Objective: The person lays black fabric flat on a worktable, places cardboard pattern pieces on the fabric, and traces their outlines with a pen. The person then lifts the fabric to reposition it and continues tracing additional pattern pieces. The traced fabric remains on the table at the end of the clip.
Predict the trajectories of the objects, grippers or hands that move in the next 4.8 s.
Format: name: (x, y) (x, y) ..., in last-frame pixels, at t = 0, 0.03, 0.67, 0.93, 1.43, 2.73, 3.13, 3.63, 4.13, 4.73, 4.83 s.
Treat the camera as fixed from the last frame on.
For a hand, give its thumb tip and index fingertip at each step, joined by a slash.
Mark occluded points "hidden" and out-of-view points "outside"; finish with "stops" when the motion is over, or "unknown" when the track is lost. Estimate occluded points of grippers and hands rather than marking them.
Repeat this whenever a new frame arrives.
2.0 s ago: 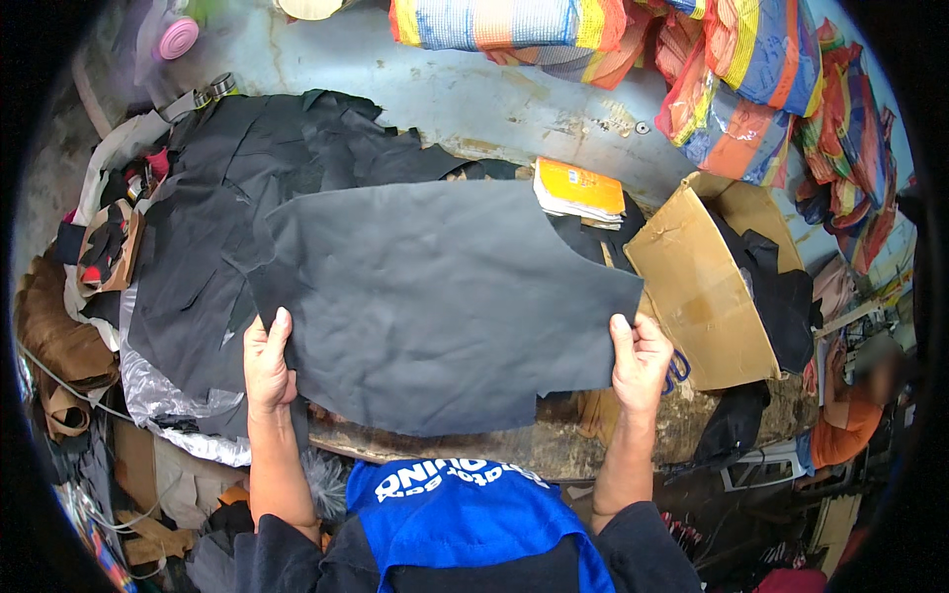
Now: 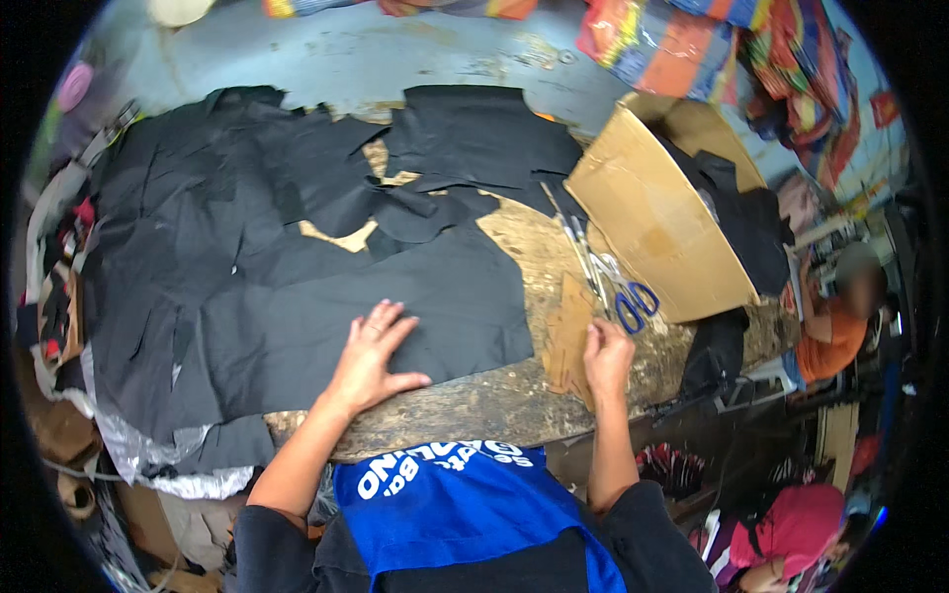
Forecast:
long black fabric piece: (371, 326) (371, 326) (372, 316) (345, 303) (317, 300) (382, 338) (353, 346) (348, 317) (387, 264) (327, 275) (316, 278)
wide rounded cardboard pattern: (578, 338) (578, 338) (614, 336) (603, 315) (576, 329) (600, 279) (604, 272) hidden hidden hidden hidden
left hand: (404, 369)/(393, 324) (426, 380)/(419, 330) (403, 367)/(406, 362) (354, 348)/(358, 346) (336, 347)/(343, 346) (267, 349)/(225, 323) (206, 357)/(167, 343) (200, 343)/(203, 323) (175, 303)/(183, 271) (79, 342)/(79, 313) (70, 347)/(70, 319)
right hand: (581, 327)/(583, 319) (593, 330)/(595, 324) (628, 308)/(630, 309) (583, 329)/(612, 330) (555, 364)/(603, 327) (601, 314)/(604, 304) (616, 268)/(644, 265) (567, 247)/(577, 242) (696, 194)/(693, 180) (598, 214)/(575, 192) (579, 216)/(552, 195)

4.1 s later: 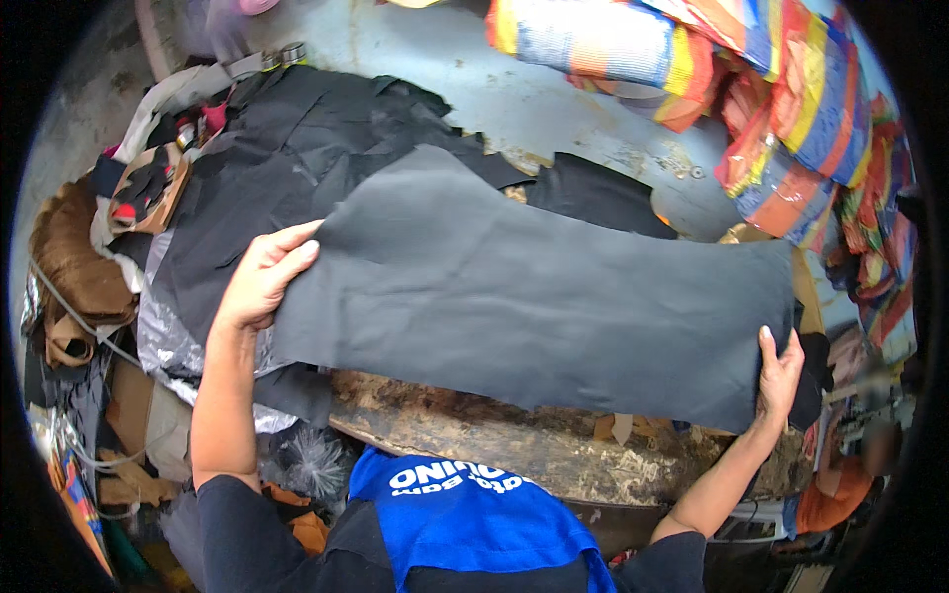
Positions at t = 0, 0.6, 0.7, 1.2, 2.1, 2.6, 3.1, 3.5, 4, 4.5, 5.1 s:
long black fabric piece: (534, 304) (485, 293) (473, 291) (458, 285) (503, 215) (425, 369) (420, 371) (418, 373) (472, 338) (457, 296) (414, 348)
left hand: (315, 248)/(331, 225) (176, 226)/(187, 200) (163, 224)/(174, 200) (139, 224)/(147, 198) (188, 155)/(189, 132) (227, 312)/(236, 311) (234, 321)/(247, 308) (231, 314)/(247, 300) (157, 224)/(170, 209) (148, 205)/(160, 192) (252, 258)/(249, 238)
right hand: (765, 328)/(767, 316) (695, 323)/(682, 300) (682, 320)/(666, 297) (673, 323)/(655, 296) (710, 279)/(699, 256) (583, 428)/(569, 417) (575, 431)/(564, 418) (583, 425)/(574, 413) (699, 342)/(694, 330) (685, 317)/(679, 299) (639, 359)/(632, 354)

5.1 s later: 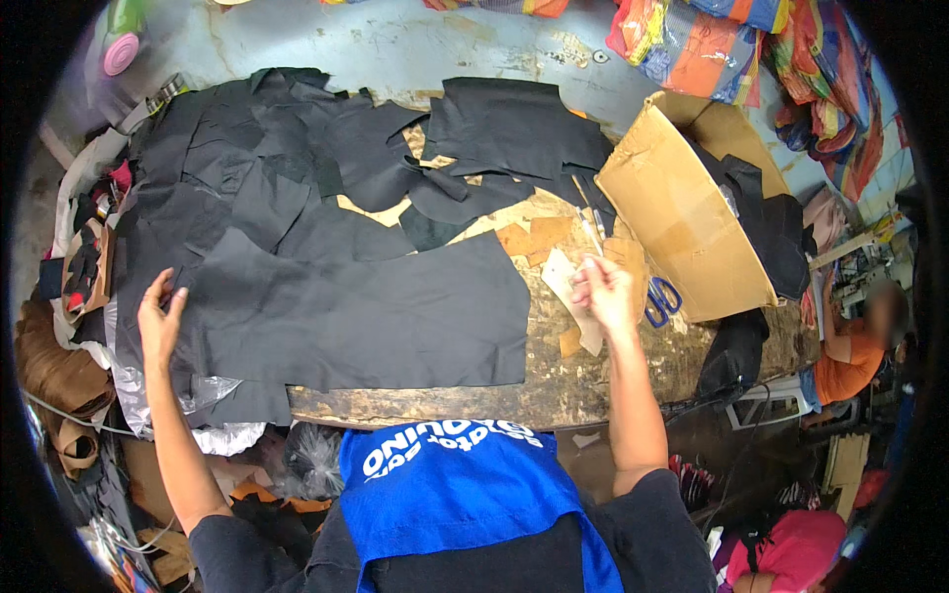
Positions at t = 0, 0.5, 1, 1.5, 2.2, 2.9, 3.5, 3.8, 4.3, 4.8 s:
wide rounded cardboard pattern: (629, 267) (626, 273) (624, 254) (542, 257) (456, 301) (471, 289) (479, 283) (478, 283) (470, 281) (470, 280)
marking pen with clear cap: hidden hidden hidden (610, 245) (610, 245) (631, 219) (614, 247) (606, 252) (490, 287) (607, 219)
left hand: (182, 290)/(174, 273) (462, 347)/(457, 308) (444, 388)/(451, 359) (422, 412)/(427, 394) (458, 353)/(449, 311) (489, 340)/(471, 301) (500, 335)/(481, 298) (498, 330)/(485, 299) (518, 356)/(518, 331) (513, 339)/(513, 305)
right hand: (587, 261)/(579, 259) (622, 305)/(646, 299) (638, 287)/(652, 281) (560, 290)/(575, 277) (573, 275)/(582, 269) (627, 238)/(634, 227) (613, 241)/(608, 240) (586, 249)/(588, 247) (483, 324)/(482, 319) (572, 241)/(573, 239)

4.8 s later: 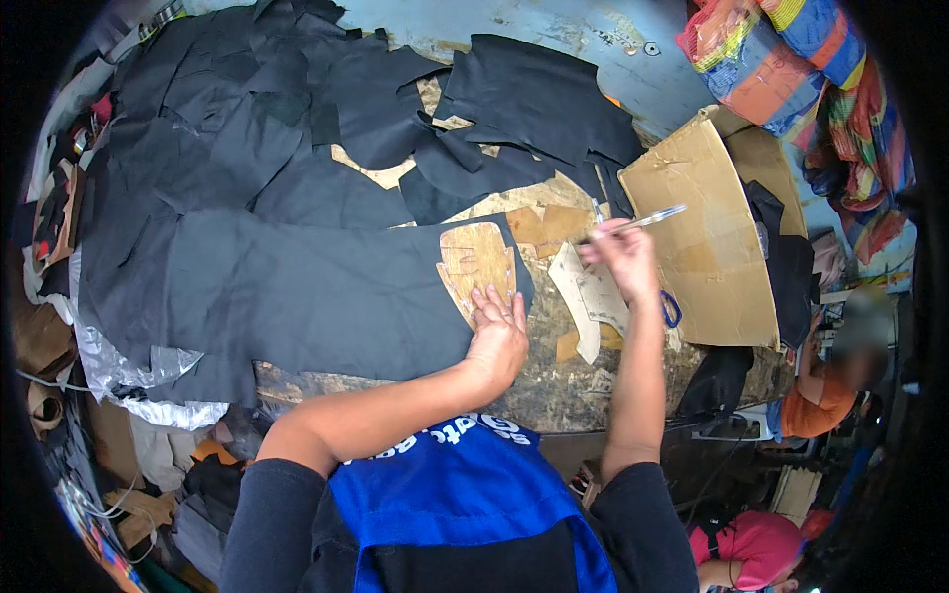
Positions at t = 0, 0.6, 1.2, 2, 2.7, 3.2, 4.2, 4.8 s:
wide rounded cardboard pattern: (477, 270) (469, 278) (469, 278) (469, 278) (483, 278) (470, 286) (330, 310) (262, 305)
marking pen with clear cap: (635, 225) (478, 253) (464, 233) (546, 212) (526, 345) (592, 292) (550, 243) (525, 346)
left hand: (505, 331)/(511, 293) (511, 342)/(506, 319) (503, 333)/(500, 311) (483, 307)/(485, 263) (477, 301)/(485, 255) (459, 312)/(465, 266) (323, 344)/(309, 282) (227, 299)/(222, 268)
right hand: (587, 238)/(588, 236) (461, 297)/(468, 291) (442, 253)/(451, 253) (511, 221)/(514, 224) (511, 321)/(514, 317) (528, 274)/(527, 271) (500, 234)/(503, 235) (516, 315)/(530, 309)

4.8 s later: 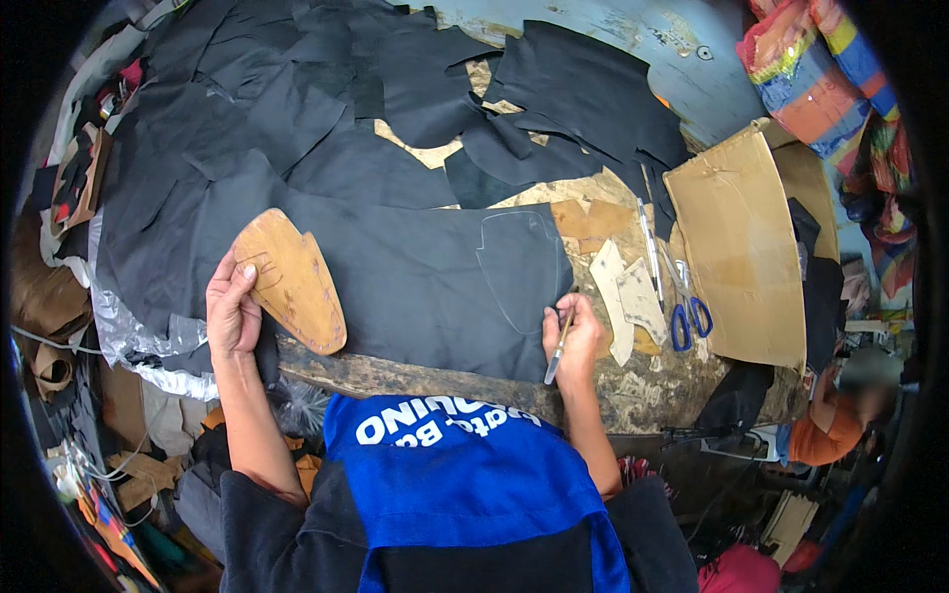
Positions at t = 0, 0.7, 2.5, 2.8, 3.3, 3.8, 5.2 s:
long black fabric piece: (397, 285) (448, 281) (446, 286) (439, 282) stops
wide rounded cardboard pattern: (292, 279) (336, 224) (392, 245) (398, 269) (458, 285) (425, 272) (425, 272)
marking pen with clear cap: (560, 342) (616, 346) (588, 369) (598, 357) (595, 359) (651, 345) (652, 328)
left hand: (254, 270)/(251, 238) (288, 218)/(273, 186) (350, 224)/(338, 190) (363, 238)/(356, 198) (436, 306)/(436, 239) (450, 336)/(441, 278) (431, 328)/(418, 272)
right hand: (551, 309)/(566, 305) (610, 310)/(618, 312) (586, 336)/(596, 335) (596, 324)/(601, 323) (600, 325)/(604, 324) (656, 308)/(668, 300) (649, 311)/(668, 298)

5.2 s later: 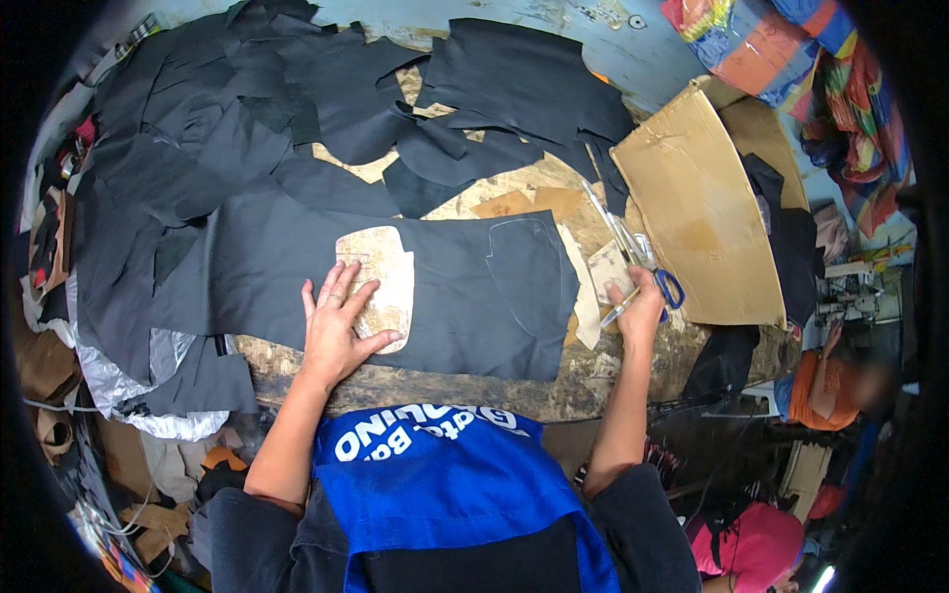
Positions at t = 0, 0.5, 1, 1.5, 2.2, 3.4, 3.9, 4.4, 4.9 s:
long curved cardboard pattern: (583, 285) (595, 281) (478, 307) (482, 304) (475, 300) stops
marking pen with clear cap: (621, 305) (606, 341) (508, 366) (590, 380) (552, 339) (463, 209) (523, 221) (574, 331) (561, 370)
left hand: (395, 339)/(374, 286) (390, 340)/(368, 287) (437, 336)/(426, 300) (469, 318)/(449, 259) (470, 321)/(449, 259) (479, 341)/(468, 288) (487, 347)/(467, 296) stops
right hand: (615, 289)/(634, 274) (593, 322)/(609, 311) (486, 362)/(497, 346) (580, 327)/(563, 310) (509, 358)/(514, 351) (425, 227)/(432, 224) (485, 232)/(491, 237) (521, 320)/(525, 324) (511, 359)/(517, 358)

